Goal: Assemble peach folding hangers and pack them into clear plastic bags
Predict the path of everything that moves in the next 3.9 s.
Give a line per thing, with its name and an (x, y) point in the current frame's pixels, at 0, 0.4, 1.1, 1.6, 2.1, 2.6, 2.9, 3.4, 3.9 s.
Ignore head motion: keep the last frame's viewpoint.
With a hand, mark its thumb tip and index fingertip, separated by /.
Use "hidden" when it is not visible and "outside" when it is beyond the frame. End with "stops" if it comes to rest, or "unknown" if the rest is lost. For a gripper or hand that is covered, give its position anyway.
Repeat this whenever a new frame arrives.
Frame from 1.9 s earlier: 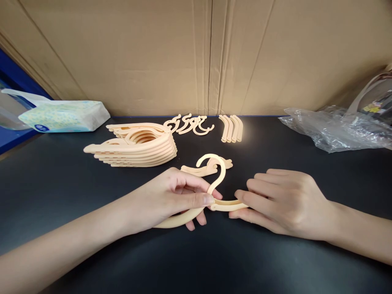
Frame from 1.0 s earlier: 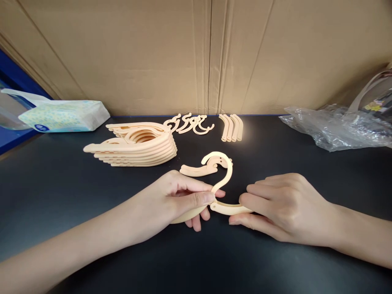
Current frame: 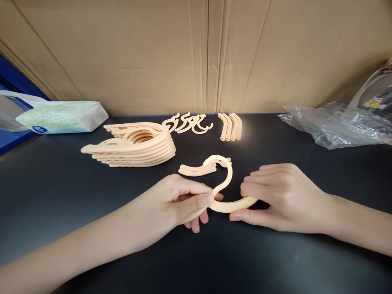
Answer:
peach folding hanger: (214, 199) (220, 207) (226, 212) (226, 201) (250, 196) (256, 186) (256, 181) (256, 175) (257, 171)
left hand: (220, 195)/(223, 214) (221, 206)/(211, 233) (219, 218)/(215, 241) (223, 214)/(220, 226) (217, 224)/(232, 209) (213, 207)/(221, 201) (210, 194)/(216, 193) (215, 203)/(226, 174) (211, 194)/(214, 173)
right hand: (231, 212)/(255, 206) (230, 219)/(244, 173) (230, 222)/(228, 162) (230, 205)/(222, 175) (242, 177)/(240, 173) (256, 157)/(249, 160) (254, 155)/(247, 158) (252, 151)/(249, 159) (254, 151)/(251, 162)

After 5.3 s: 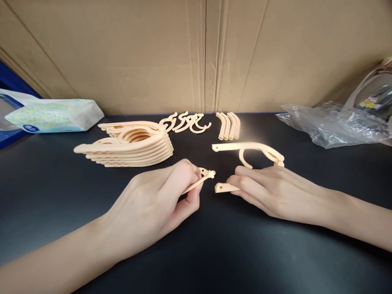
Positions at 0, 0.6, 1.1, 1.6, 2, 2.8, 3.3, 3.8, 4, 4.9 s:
peach folding hanger: (257, 162) (258, 162) (258, 163) (257, 165) (258, 167) (253, 173) (252, 173) (251, 174) (251, 175) (240, 180)
peach hanger extension piece: (195, 185) (198, 192) (201, 203) (203, 205) (206, 208) (209, 206) (211, 205) hidden hidden hidden
left hand: (194, 182)/(193, 194) (209, 195)/(204, 193) (207, 203)/(212, 205) (218, 214)/(204, 212) (220, 207)/(200, 207) (213, 201)/(194, 210) (210, 202)/(194, 210) (206, 202)/(193, 212) (207, 202)/(194, 215) (212, 204)/(200, 210)
right hand: (239, 185)/(232, 189) (233, 196)/(231, 189) (233, 197)/(226, 189) (235, 203)/(222, 188) (235, 203)/(223, 191) (232, 206)/(228, 201) (232, 206)/(229, 205) (230, 209)/(229, 206) (231, 208)/(228, 205) (240, 194)/(232, 186)

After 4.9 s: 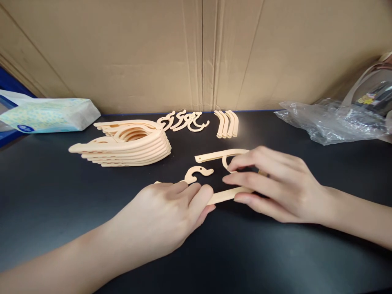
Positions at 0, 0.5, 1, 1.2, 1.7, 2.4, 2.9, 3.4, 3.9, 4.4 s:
peach folding hanger: (238, 178) (239, 182) (241, 181) (241, 174) (238, 171) (237, 176) (229, 182) (227, 184) (200, 189) (194, 196)
peach hanger extension piece: hidden (164, 201) (186, 175) (213, 167) (210, 167) (223, 191) (216, 184) (209, 177) (192, 167) (195, 170)
left hand: (210, 203)/(197, 209) (213, 211)/(199, 213) (203, 223)/(210, 216) (194, 194)/(214, 193) (207, 198)/(205, 194) (206, 204)/(217, 207) (201, 191)/(217, 192) (197, 181)/(188, 193) (195, 177)/(182, 180) (190, 180)/(192, 167)
right hand: (237, 192)/(230, 184) (240, 161)/(233, 167) (245, 156)/(230, 157) (249, 150)/(234, 151) (248, 151)/(233, 150) (244, 155)/(230, 155) (243, 168)/(229, 173) (242, 175)/(225, 180) (232, 207)/(210, 186) (237, 176)/(220, 166)

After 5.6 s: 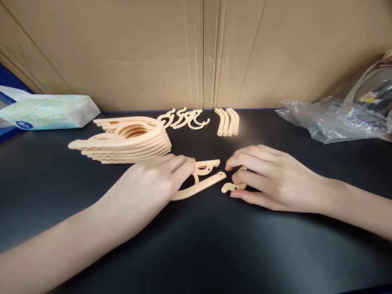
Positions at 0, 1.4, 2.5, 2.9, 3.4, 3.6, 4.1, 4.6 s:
peach folding hanger: (187, 182) (190, 179) (193, 178) (196, 180) (197, 180) (197, 181) (199, 183) (199, 184)
peach hanger extension piece: (203, 168) (205, 164) (205, 162) (208, 163) (209, 166) (209, 166) (212, 170) (211, 172)
peach hanger extension piece: (238, 181) (241, 168) (245, 175) (246, 178) (239, 183) (239, 184) (243, 188) (244, 190)
left hand: (180, 170)/(190, 177) (205, 194)/(206, 188) (207, 190)/(202, 197) (208, 194)/(207, 197) (207, 195)/(204, 202) (207, 195)/(205, 202) (209, 198)/(206, 205) (211, 199)/(207, 204)
right hand: (232, 191)/(239, 186) (236, 168)/(243, 173) (229, 189)/(238, 195) (231, 192)/(246, 197) (234, 188)/(243, 190) (233, 185)/(243, 186) (236, 187)/(249, 187) (237, 188)/(248, 190)

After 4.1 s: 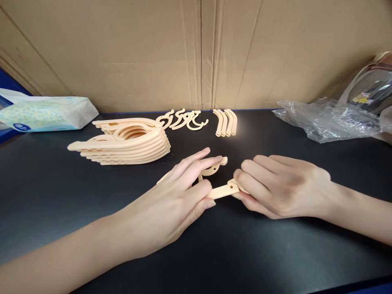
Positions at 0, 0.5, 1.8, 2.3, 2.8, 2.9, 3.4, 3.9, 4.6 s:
peach hanger extension piece: (241, 187) (242, 189) (247, 177) (247, 181) (247, 182) (247, 183) (247, 188) (241, 189) (239, 188)
right hand: (234, 187)/(247, 186) (235, 187)/(246, 190) (225, 197)/(247, 194) (227, 200)/(245, 195) (230, 192)/(245, 190) (230, 192)/(248, 193) (232, 198)/(254, 201) (233, 195)/(247, 196) (232, 194)/(245, 194)

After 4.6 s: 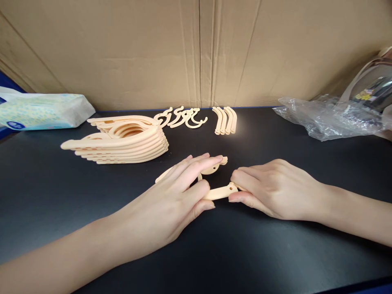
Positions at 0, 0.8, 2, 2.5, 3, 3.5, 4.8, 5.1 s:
peach folding hanger: (198, 183) (199, 183) (195, 182) (195, 181) (196, 181) (195, 179) (219, 180) (221, 180)
peach hanger extension piece: (210, 168) (211, 169) (197, 146) (195, 145) (195, 145) (195, 144) (208, 166) (206, 168)
peach hanger extension piece: (239, 188) (238, 189) (255, 205) (248, 196) (226, 189) (207, 194) (232, 168) (228, 164)
left hand: (208, 199)/(207, 200) (210, 200)/(212, 196) (207, 187)/(204, 178) (211, 201)/(206, 167) (213, 202)/(207, 164) (214, 206)/(205, 158) (194, 177)/(209, 155) (197, 180)/(207, 156)
right hand: (231, 194)/(244, 193) (232, 195)/(246, 193) (233, 243)/(255, 206) (232, 234)/(245, 199) (229, 236)/(229, 196) (236, 206)/(218, 205) (236, 164)/(235, 169) (230, 170)/(234, 171)

